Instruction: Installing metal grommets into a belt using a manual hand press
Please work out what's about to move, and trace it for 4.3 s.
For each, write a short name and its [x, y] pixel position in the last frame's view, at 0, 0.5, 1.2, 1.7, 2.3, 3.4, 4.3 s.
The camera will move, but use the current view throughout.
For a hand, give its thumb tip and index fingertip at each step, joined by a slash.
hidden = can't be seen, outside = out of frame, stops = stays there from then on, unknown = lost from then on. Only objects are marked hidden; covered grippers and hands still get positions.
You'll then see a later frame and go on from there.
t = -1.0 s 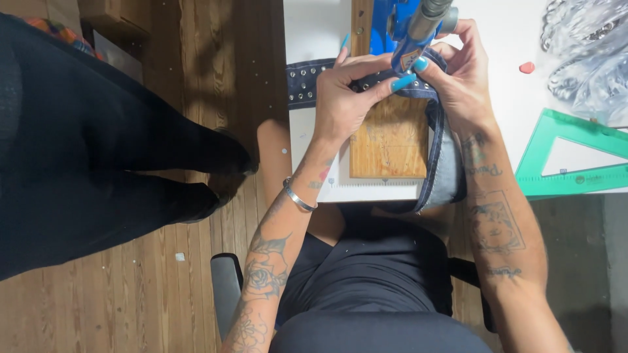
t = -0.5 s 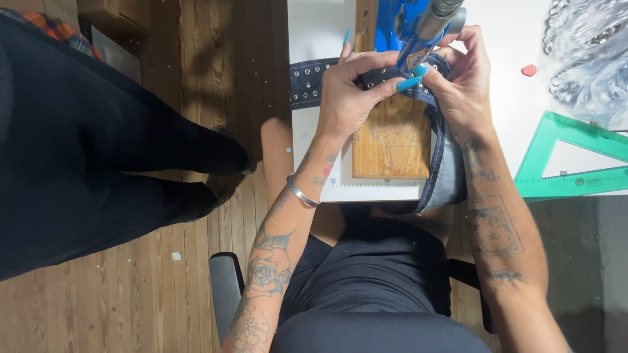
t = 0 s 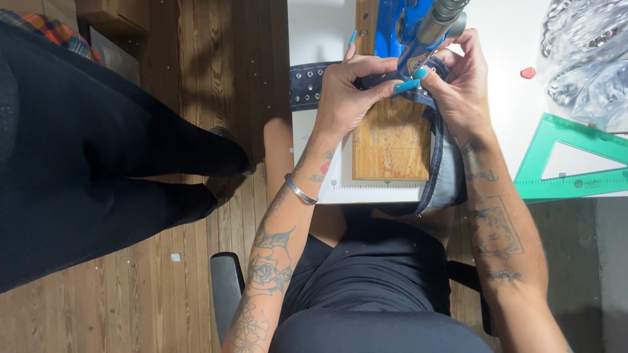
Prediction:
dark denim belt with metal grommets: [416, 90] [428, 83] [428, 83] [418, 73] [431, 86] [425, 88] [440, 76]
metal lever of the blue hand press: hidden hidden [488, 89] [465, 85] outside outside outside
left hand: [400, 87]/[397, 67] [403, 85]/[399, 64] [401, 87]/[398, 64] [393, 75]/[392, 51] [403, 82]/[399, 60] [399, 89]/[397, 68] [381, 85]/[390, 63]

